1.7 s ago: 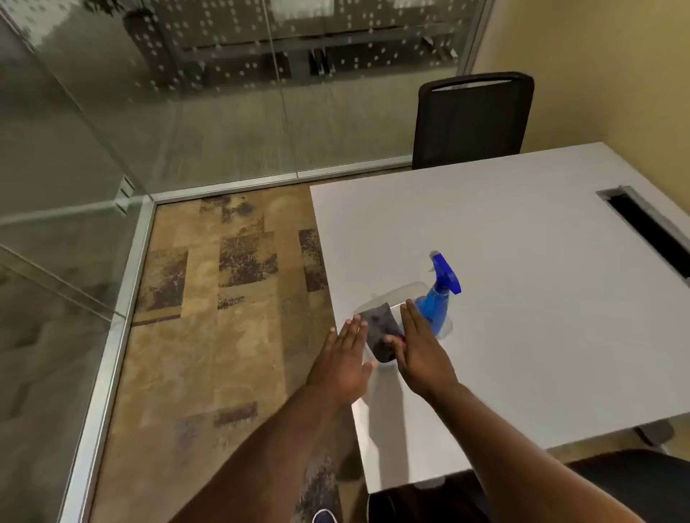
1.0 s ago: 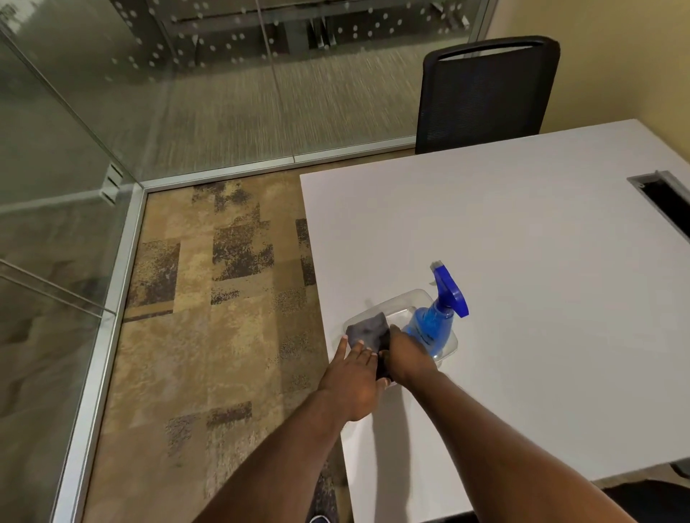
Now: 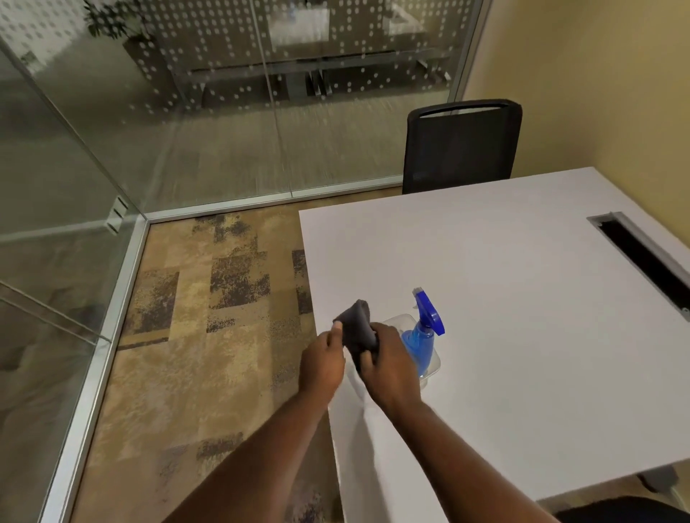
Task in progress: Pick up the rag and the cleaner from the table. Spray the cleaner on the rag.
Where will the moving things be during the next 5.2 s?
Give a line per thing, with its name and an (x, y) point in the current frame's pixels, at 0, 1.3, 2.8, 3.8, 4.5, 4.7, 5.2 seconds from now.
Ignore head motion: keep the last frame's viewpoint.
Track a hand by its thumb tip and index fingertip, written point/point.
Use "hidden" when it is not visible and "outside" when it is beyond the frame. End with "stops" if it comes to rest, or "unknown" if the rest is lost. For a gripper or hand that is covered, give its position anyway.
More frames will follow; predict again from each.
gray and pink rag: (356, 329) (295, 289) (330, 305) (320, 310) (284, 289) (254, 254) (41, 111)
blue spray cleaner bottle: (420, 339) (420, 339) (420, 339) (415, 345) (414, 336) (396, 317) (250, 306)
left hand: (336, 322)/(348, 339) (243, 314)/(256, 297) (311, 303)/(316, 268) (304, 310)/(300, 268) (269, 289)/(244, 250) (232, 246)/(225, 233) outside
right hand: (364, 348)/(362, 336) (355, 274)/(354, 288) (376, 290)/(403, 264) (405, 332)/(425, 308) (398, 309)/(403, 295) (373, 278)/(384, 267) (119, 131)/(186, 165)

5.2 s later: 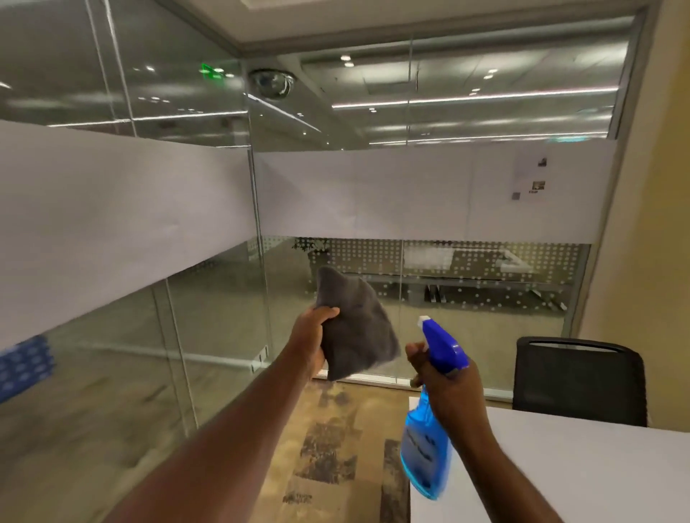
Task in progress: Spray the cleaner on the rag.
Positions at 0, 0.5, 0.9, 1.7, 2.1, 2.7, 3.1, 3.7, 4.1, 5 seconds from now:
gray and pink rag: (354, 325) (329, 286) (331, 291) (338, 296) (337, 307) (343, 312) (351, 297) (361, 298) (369, 304) (369, 304)
blue spray cleaner bottle: (430, 421) (375, 444) (371, 459) (356, 465) (350, 451) (395, 446) (400, 488) (384, 490) (392, 468) (446, 483)
left hand: (340, 318)/(344, 311) (320, 269)/(318, 266) (321, 274)/(323, 271) (322, 274)/(331, 280) (328, 289)/(336, 293) (325, 290)/(333, 292) (329, 274)/(335, 278) (339, 276)/(345, 281) (346, 284)/(352, 290) (347, 279)/(354, 284)
right hand: (413, 349)/(416, 359) (368, 328)/(375, 343) (353, 319)/(362, 331) (333, 317)/(349, 334) (322, 306)/(334, 331) (385, 310)/(386, 332) (368, 355)/(374, 369) (345, 363)/(356, 382) (352, 350)/(361, 375) (409, 376)/(416, 388)

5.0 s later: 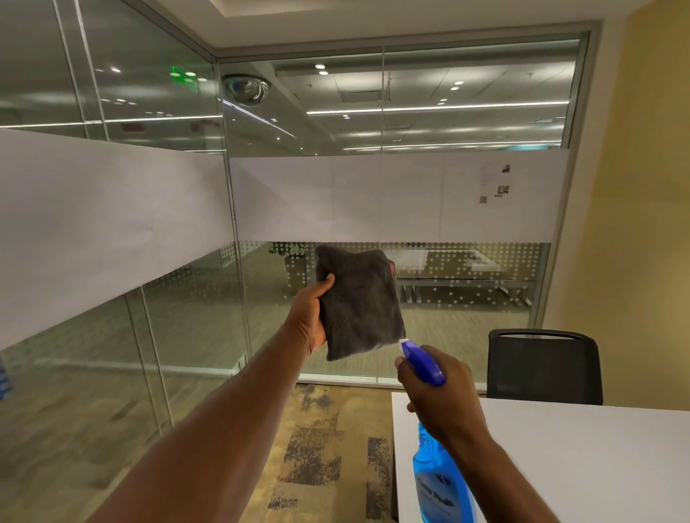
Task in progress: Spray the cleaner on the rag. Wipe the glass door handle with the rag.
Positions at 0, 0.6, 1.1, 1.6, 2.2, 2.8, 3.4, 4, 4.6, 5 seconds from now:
gray and pink rag: (359, 302) (373, 356) (391, 416) (385, 428) (383, 424) (376, 415) (357, 416) (252, 417) outside outside
blue spray cleaner bottle: (438, 453) (457, 456) (504, 486) (496, 482) (501, 495) outside outside outside hidden hidden
left hand: (339, 279)/(344, 284) (357, 334)/(363, 339) (374, 391)/(382, 396) (369, 404)/(376, 408) (367, 400)/(376, 402) (358, 391)/(365, 394) (337, 392)/(345, 393) (238, 393)/(251, 397) outside outside
right hand: (400, 365)/(407, 375) (438, 402)/(451, 404) (502, 467)/(513, 484) (490, 479)/(503, 496) (496, 493)/(511, 507) outside/(532, 515) (492, 502)/(522, 484) (257, 414)/(254, 413) outside outside

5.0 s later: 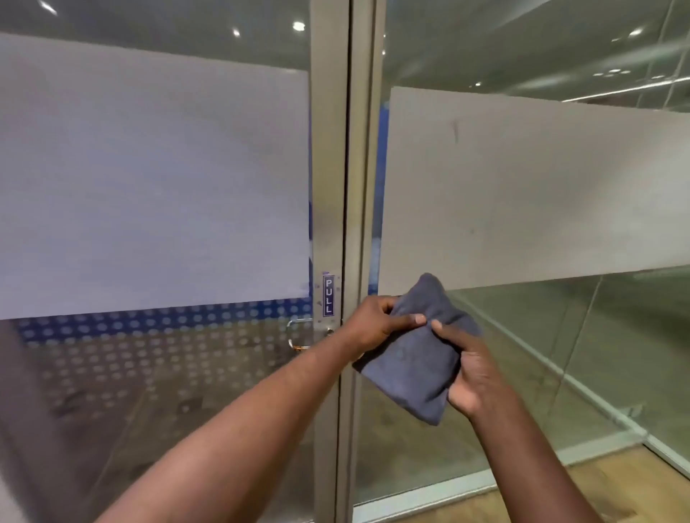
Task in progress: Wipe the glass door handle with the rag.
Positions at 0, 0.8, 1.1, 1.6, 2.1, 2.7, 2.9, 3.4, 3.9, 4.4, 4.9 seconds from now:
gray and pink rag: (417, 350) (363, 329) (360, 328) (354, 316) (339, 277) (326, 292) (325, 301) (326, 283) (327, 289) (322, 315) (326, 291)
left hand: (424, 320)/(408, 329) (314, 299)/(317, 284) (305, 295)/(313, 268) (305, 295)/(312, 267) (307, 295)/(313, 267) (307, 294)/(312, 267) (306, 294)/(312, 267) (307, 297)/(312, 268) (306, 295)/(308, 265) (305, 303)/(308, 265) (305, 294)/(310, 264)
right hand: (428, 324)/(410, 323) (368, 312)/(360, 316) (365, 314)/(360, 318) (355, 309)/(359, 304) (330, 290)/(336, 281) (311, 305)/(325, 286) (308, 315)/(324, 298) (309, 296)/(326, 276) (311, 304)/(314, 281) (309, 331)/(311, 306) (318, 309)/(320, 280)

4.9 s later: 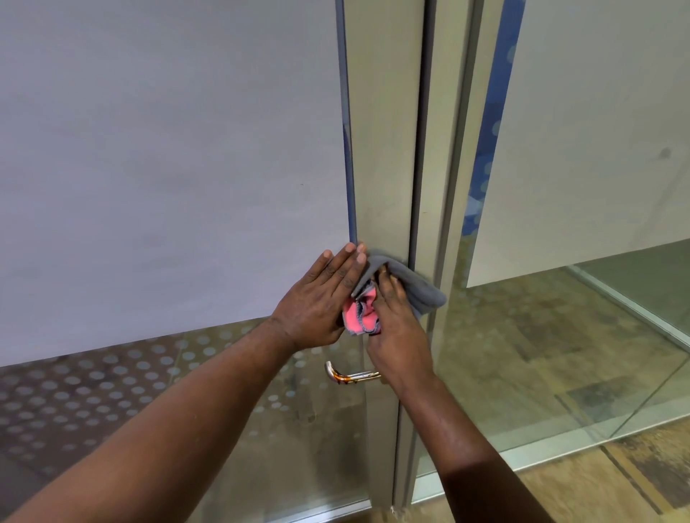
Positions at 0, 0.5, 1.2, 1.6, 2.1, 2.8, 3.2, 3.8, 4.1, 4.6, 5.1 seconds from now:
gray and pink rag: (386, 291) (380, 343) (394, 295) (390, 332) (420, 330) (428, 363) (419, 379) (433, 388) (450, 360) (396, 325) (380, 343)
left hand: (352, 301)/(357, 251) (336, 298)/(357, 255) (332, 299)/(360, 255) (331, 302)/(358, 255) (373, 305)/(371, 263) (417, 356)/(400, 310) (403, 382)/(394, 364) (420, 373)/(405, 357) (361, 281)/(362, 264) (368, 264)/(391, 240) (367, 262)/(389, 238)
right hand: (376, 321)/(375, 272) (380, 367)/(367, 326) (385, 329)/(392, 279) (390, 354)/(373, 342) (445, 345)/(448, 332) (448, 332)/(448, 313) (447, 382)/(441, 359) (441, 382)/(422, 371) (458, 358)/(459, 346) (396, 351)/(397, 321) (380, 365)/(378, 336)

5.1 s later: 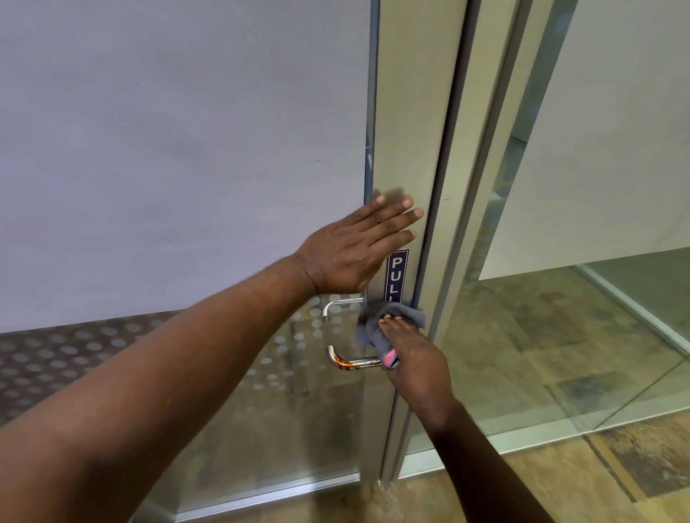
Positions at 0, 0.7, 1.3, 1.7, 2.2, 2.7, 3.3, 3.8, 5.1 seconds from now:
gray and pink rag: (386, 329) (394, 329) (388, 346) (393, 354) (373, 358) (340, 350) (342, 354) (366, 352) (399, 388)
left hand: (382, 246)/(407, 222) (381, 247)/(407, 221) (382, 247)/(407, 221) (384, 247)/(409, 220) (388, 246)/(407, 223) (387, 245)/(407, 223) (383, 245)/(406, 219) (382, 245)/(406, 217) (348, 367)/(373, 333)
right hand: (384, 351)/(385, 322) (392, 348)/(393, 326) (375, 389)/(384, 343) (393, 365)/(386, 336) (375, 378)/(366, 349) (330, 380)/(327, 351) (340, 386)/(324, 366) (373, 378)/(359, 363) (410, 405)/(399, 373)

